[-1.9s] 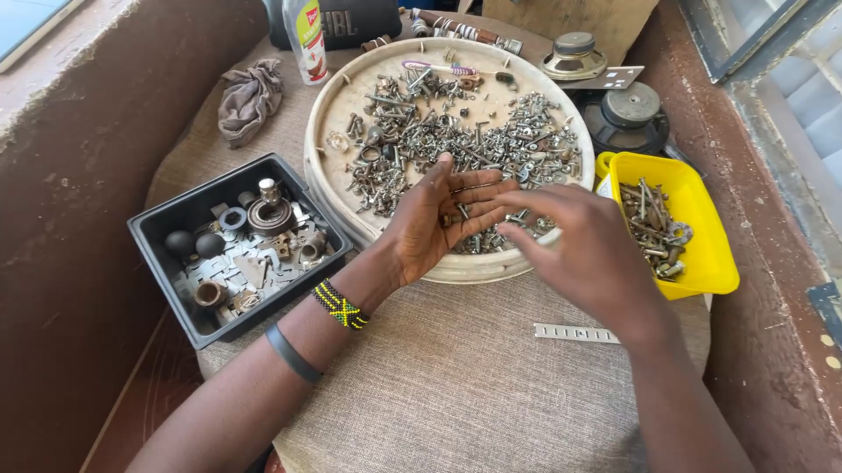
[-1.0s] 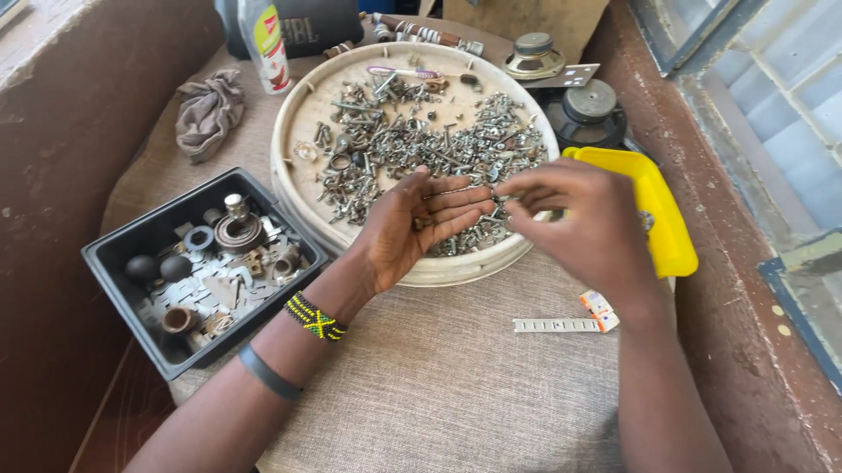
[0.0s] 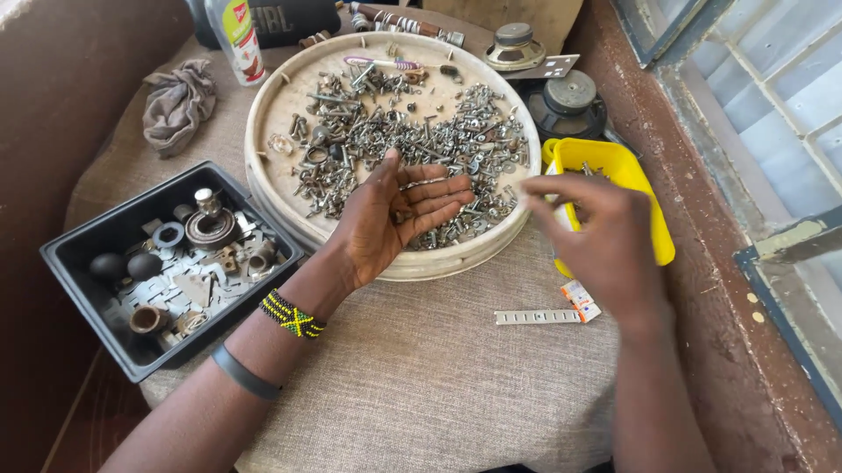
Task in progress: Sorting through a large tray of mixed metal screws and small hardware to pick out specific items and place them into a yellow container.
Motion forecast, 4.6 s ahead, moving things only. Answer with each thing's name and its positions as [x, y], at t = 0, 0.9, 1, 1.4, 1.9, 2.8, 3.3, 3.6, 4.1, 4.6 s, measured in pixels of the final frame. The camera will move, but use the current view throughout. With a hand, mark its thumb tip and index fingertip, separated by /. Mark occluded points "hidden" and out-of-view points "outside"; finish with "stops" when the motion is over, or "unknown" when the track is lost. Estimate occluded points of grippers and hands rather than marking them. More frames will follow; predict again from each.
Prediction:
left hand: [391, 147]/[445, 171] [379, 148]/[399, 144] [374, 149]/[383, 137] [350, 152]/[363, 135] [351, 151]/[364, 140] [362, 156]/[379, 155] [354, 154]/[375, 149] [361, 152]/[377, 154] [369, 154]/[387, 161] [362, 155]/[386, 153]
right hand: [524, 202]/[520, 187] [641, 170]/[641, 153] [668, 164]/[661, 148] [463, 251]/[442, 203] [405, 222]/[384, 205] [412, 234]/[390, 222] [431, 209]/[413, 205] [434, 240]/[405, 197] [405, 230]/[410, 204] [391, 183]/[414, 203]

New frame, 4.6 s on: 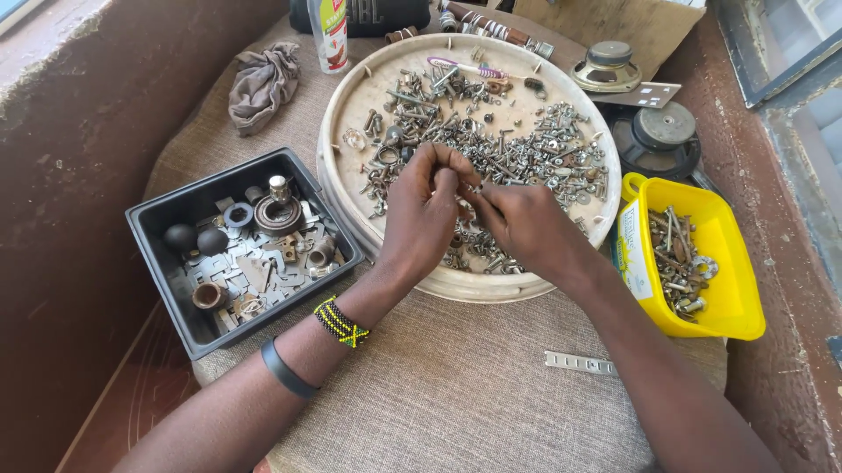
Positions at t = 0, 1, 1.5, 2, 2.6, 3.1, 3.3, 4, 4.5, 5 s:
handful of mixed screws and nuts: hidden [459, 197] [442, 184] [433, 179] [436, 182] [437, 186] [441, 187] [439, 189] [438, 189] [469, 207]
left hand: [445, 169]/[471, 170] [443, 171]/[486, 167] [431, 155]/[465, 158] [418, 154]/[448, 155] [423, 154]/[451, 160] [422, 156]/[449, 169] [425, 155]/[454, 170] [429, 163]/[451, 171] [423, 159]/[452, 170] [456, 172]/[482, 177]
right hand: [466, 200]/[485, 223] [546, 142]/[521, 170] [491, 269]/[470, 229] [477, 239]/[450, 229] [478, 251]/[457, 232] [487, 270]/[467, 220] [493, 257]/[460, 227] [478, 248]/[460, 243] [467, 265]/[456, 257] [485, 188]/[477, 184]

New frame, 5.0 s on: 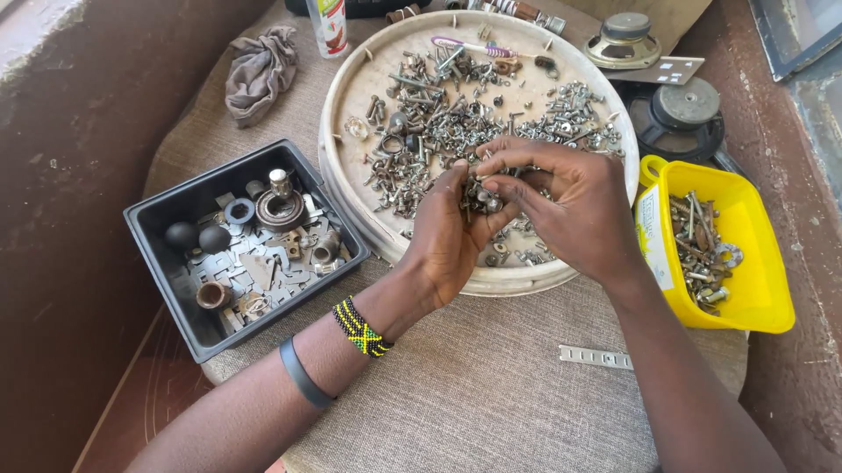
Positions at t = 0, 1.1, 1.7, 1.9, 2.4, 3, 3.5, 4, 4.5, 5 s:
thin metal ring washer: hidden [501, 164] [493, 171] [575, 191] [763, 236] hidden hidden hidden hidden hidden
small silver screw: hidden hidden hidden hidden hidden hidden [539, 185] [667, 221] [742, 246] hidden
left hand: [465, 160]/[492, 164] [468, 164]/[490, 166] [480, 166]/[498, 169] [491, 167]/[507, 172] [492, 166]/[515, 177] [476, 160]/[510, 168] [483, 163]/[512, 173] [484, 166]/[513, 175] [474, 165]/[506, 171] [472, 167]/[505, 172]
right hand: [496, 177]/[487, 173] [506, 168]/[499, 149] [504, 172]/[487, 159] [558, 216]/[549, 205] [780, 234]/[773, 225] [544, 224]/[550, 196] [542, 191]/[540, 172] [670, 227]/[675, 219] [755, 234]/[770, 229] [530, 231]/[527, 208]

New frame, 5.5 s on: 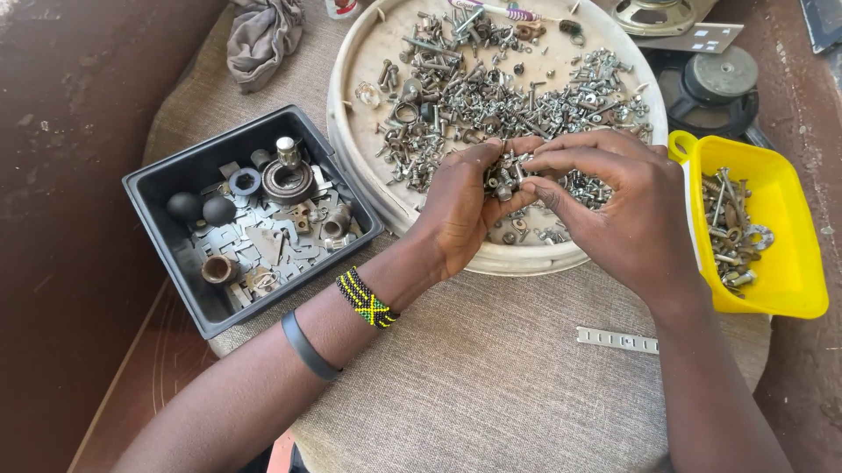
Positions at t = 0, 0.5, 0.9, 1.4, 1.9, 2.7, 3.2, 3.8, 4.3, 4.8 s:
round-headed silver screw: hidden hidden [573, 167] [765, 203] hidden hidden hidden hidden hidden hidden
small silver screw: hidden hidden hidden hidden hidden [521, 189] [574, 169] [798, 229] hidden hidden
left hand: [502, 143]/[527, 141] [506, 143]/[525, 152] [514, 144]/[537, 150] [514, 143]/[551, 152] [505, 141]/[547, 154] [504, 146]/[538, 148] [515, 146]/[538, 152] [516, 142]/[550, 157] [510, 138]/[546, 153] [508, 144]/[541, 148]
right hand: [530, 186]/[530, 158] [530, 198]/[537, 144] [564, 174]/[569, 149] [760, 210]/[780, 187] [630, 201]/[631, 190] [527, 200]/[531, 173] [560, 180]/[574, 143] [813, 228]/[828, 212] [748, 185]/[757, 174] [513, 199]/[522, 163]

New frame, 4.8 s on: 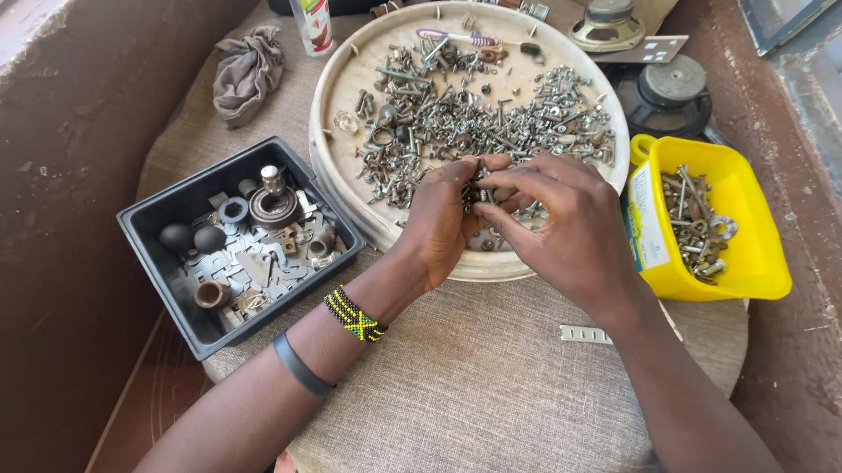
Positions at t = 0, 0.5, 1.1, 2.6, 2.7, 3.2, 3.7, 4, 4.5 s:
handful of mixed screws and nuts: [475, 191] [479, 191] [487, 193] [481, 191] [486, 191] [493, 200] [492, 202] [481, 204] [492, 204]
slim silver screw: hidden [493, 188] [667, 182] hidden hidden hidden hidden hidden hidden
short silver bolt: hidden hidden hidden [498, 196] [520, 191] [773, 236] hidden hidden hidden
left hand: [474, 160]/[505, 162] [476, 161]/[501, 160] [478, 160]/[510, 169] [483, 158]/[516, 164] [482, 159]/[509, 164] [484, 162]/[521, 174] [484, 165]/[520, 179] stops
right hand: [481, 210]/[485, 176] [504, 193]/[499, 170] [683, 179]/[689, 176] [500, 217]/[497, 177] [513, 212]/[520, 174] [780, 236]/[788, 227] [613, 241]/[619, 220] [496, 216]/[496, 185] [535, 200]/[543, 188]

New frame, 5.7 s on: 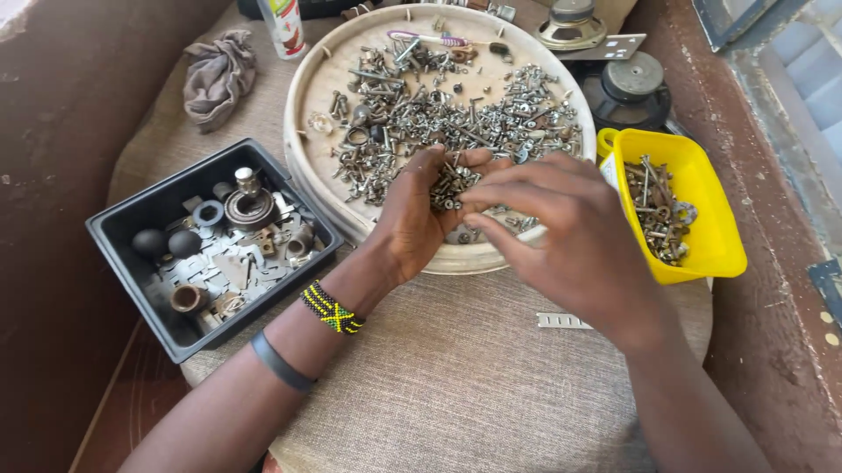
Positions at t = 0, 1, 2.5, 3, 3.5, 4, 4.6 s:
tiny silver fastener: hidden hidden [499, 195] [492, 210] [505, 203] [539, 175] hidden
right hand: [472, 231]/[464, 193] [661, 175]/[669, 172] [501, 199]/[506, 185] [490, 219]/[492, 189] [490, 211]/[507, 193] [539, 182]/[538, 164] [694, 170]/[707, 150]

